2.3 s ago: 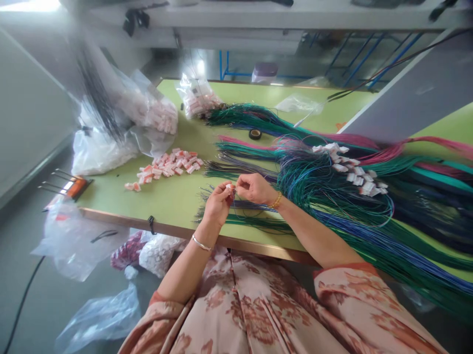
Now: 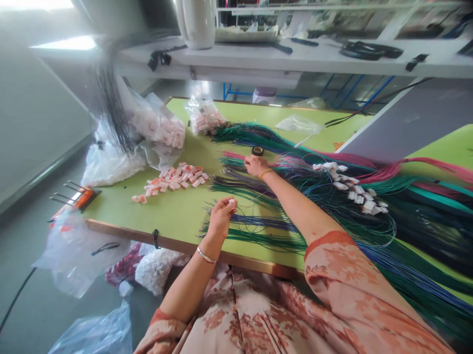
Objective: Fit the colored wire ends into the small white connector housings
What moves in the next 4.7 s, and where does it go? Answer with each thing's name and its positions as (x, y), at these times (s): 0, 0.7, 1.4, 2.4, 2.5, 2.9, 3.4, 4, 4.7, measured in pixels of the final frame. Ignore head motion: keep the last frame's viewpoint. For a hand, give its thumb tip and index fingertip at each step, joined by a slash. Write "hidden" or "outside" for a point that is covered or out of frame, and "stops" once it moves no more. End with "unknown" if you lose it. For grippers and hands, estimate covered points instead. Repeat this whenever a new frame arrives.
small white connector housing: (232, 203) (232, 202) (233, 202) (232, 201) (231, 200) (234, 197) (237, 195) stops
thin teal wire: hidden hidden (252, 161) (230, 171) (233, 180) (241, 195) (242, 195) (241, 194) hidden
left hand: (236, 202)/(233, 200) (236, 202)/(233, 200) (236, 201)/(233, 200) (234, 200)/(232, 198) (234, 199)/(231, 196) (237, 197)/(234, 194) (240, 196)/(236, 194) stops
right hand: (247, 165)/(246, 167) (252, 169)/(251, 169) (253, 162)/(251, 163) (231, 175)/(232, 176) (235, 184)/(235, 183) (243, 198)/(244, 198) (244, 197)/(245, 198) (244, 198)/(243, 199) (249, 166)/(248, 166)

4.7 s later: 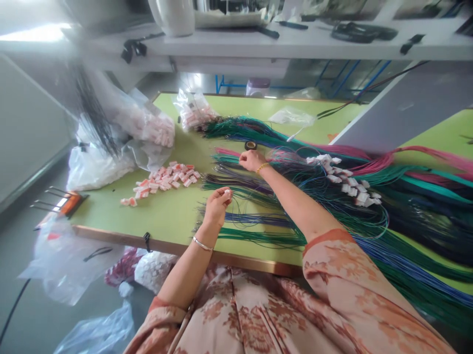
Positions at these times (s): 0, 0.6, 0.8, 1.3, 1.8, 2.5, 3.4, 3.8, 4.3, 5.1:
thin colored wire: hidden hidden hidden (242, 154) (240, 152) (230, 180) (232, 189) (233, 191) hidden hidden
right hand: (242, 162)/(240, 162) (238, 162)/(239, 163) (239, 161)/(238, 162) (242, 154)/(243, 156) (242, 153)/(242, 155) (232, 183)/(232, 184) (235, 192)/(235, 194) (236, 192)/(236, 193) (242, 153)/(240, 154) (239, 152)/(238, 152)

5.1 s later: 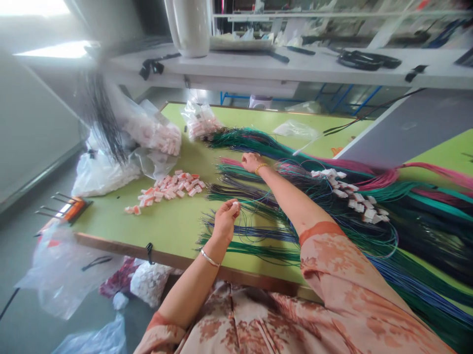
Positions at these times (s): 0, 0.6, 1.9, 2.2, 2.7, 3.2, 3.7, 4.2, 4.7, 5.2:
small white connector housing: (236, 205) (236, 204) (236, 201) (238, 203) (240, 203) (285, 173) (321, 171) hidden hidden hidden
thin pink wire: (243, 162) (235, 156) (241, 197) (242, 200) (243, 203) hidden hidden hidden hidden hidden
left hand: (240, 203)/(237, 202) (239, 203)/(236, 202) (239, 200)/(234, 197) (242, 201)/(238, 199) (244, 202)/(240, 200) (234, 197)/(233, 193) (235, 198)/(236, 196) (191, 193)/(194, 188) unknown
right hand: (244, 163)/(243, 162) (237, 157)/(236, 158) (244, 200)/(245, 202) (244, 202)/(245, 204) (246, 204)/(245, 206) (284, 184)/(288, 168) (310, 181)/(308, 174) (316, 188)/(318, 175) (227, 243)/(227, 242) (224, 242)/(225, 241)

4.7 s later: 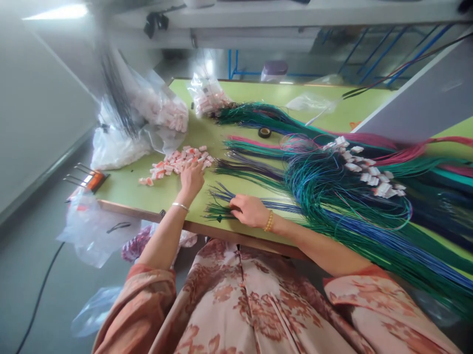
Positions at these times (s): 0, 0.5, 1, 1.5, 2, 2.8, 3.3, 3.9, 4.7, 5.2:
small white connector housing: hidden (193, 170) (192, 187) (209, 199) (212, 203) (214, 205) (214, 207) (212, 208) (223, 199) (225, 200)
right hand: (233, 212)/(232, 211) (230, 211)/(231, 210) (226, 209)/(226, 208) (219, 208)/(221, 208) (221, 209)/(223, 210) (219, 210)/(222, 212) (223, 209)/(224, 211) (237, 194)/(236, 196) (232, 205)/(233, 206) (233, 204)/(235, 207)

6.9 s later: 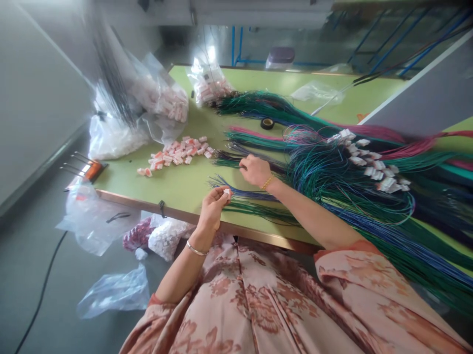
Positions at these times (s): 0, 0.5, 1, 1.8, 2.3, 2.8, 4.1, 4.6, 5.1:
small white connector housing: (228, 193) (227, 193) (227, 193) (229, 188) (233, 190) (233, 190) (231, 187) (231, 188) (230, 184)
thin dark green wire: hidden (244, 159) (217, 164) (237, 190) (237, 191) (237, 191) hidden hidden hidden
thin dark wire: hidden hidden hidden hidden hidden hidden (229, 151) (222, 144) (239, 177)
right hand: (243, 167)/(243, 169) (247, 165)/(246, 163) (218, 168)/(218, 169) (238, 194)/(241, 194) (239, 195)/(240, 197) (238, 195)/(242, 198) (231, 153)/(230, 155) (224, 147)/(224, 148) (239, 178)/(241, 180)

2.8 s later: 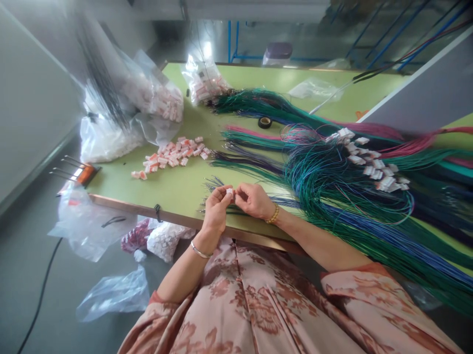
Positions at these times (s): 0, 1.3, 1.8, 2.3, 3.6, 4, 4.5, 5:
small white connector housing: (230, 193) (227, 190) (227, 190) (227, 186) (230, 186) (231, 185) stops
thin dark wire: hidden (225, 151) (217, 145) (235, 179) (235, 186) (236, 186) hidden hidden
left hand: (234, 191)/(230, 189) (230, 189)/(229, 187) (230, 190)/(228, 187) (229, 186)/(226, 182) (234, 185)/(230, 182) (236, 183)/(232, 182) stops
right hand: (235, 197)/(239, 200) (228, 154)/(226, 155) (220, 148)/(220, 149) (235, 180)/(238, 182) (236, 190)/(239, 193) (237, 190)/(241, 195) (253, 148)/(251, 150) (252, 148)/(249, 148)

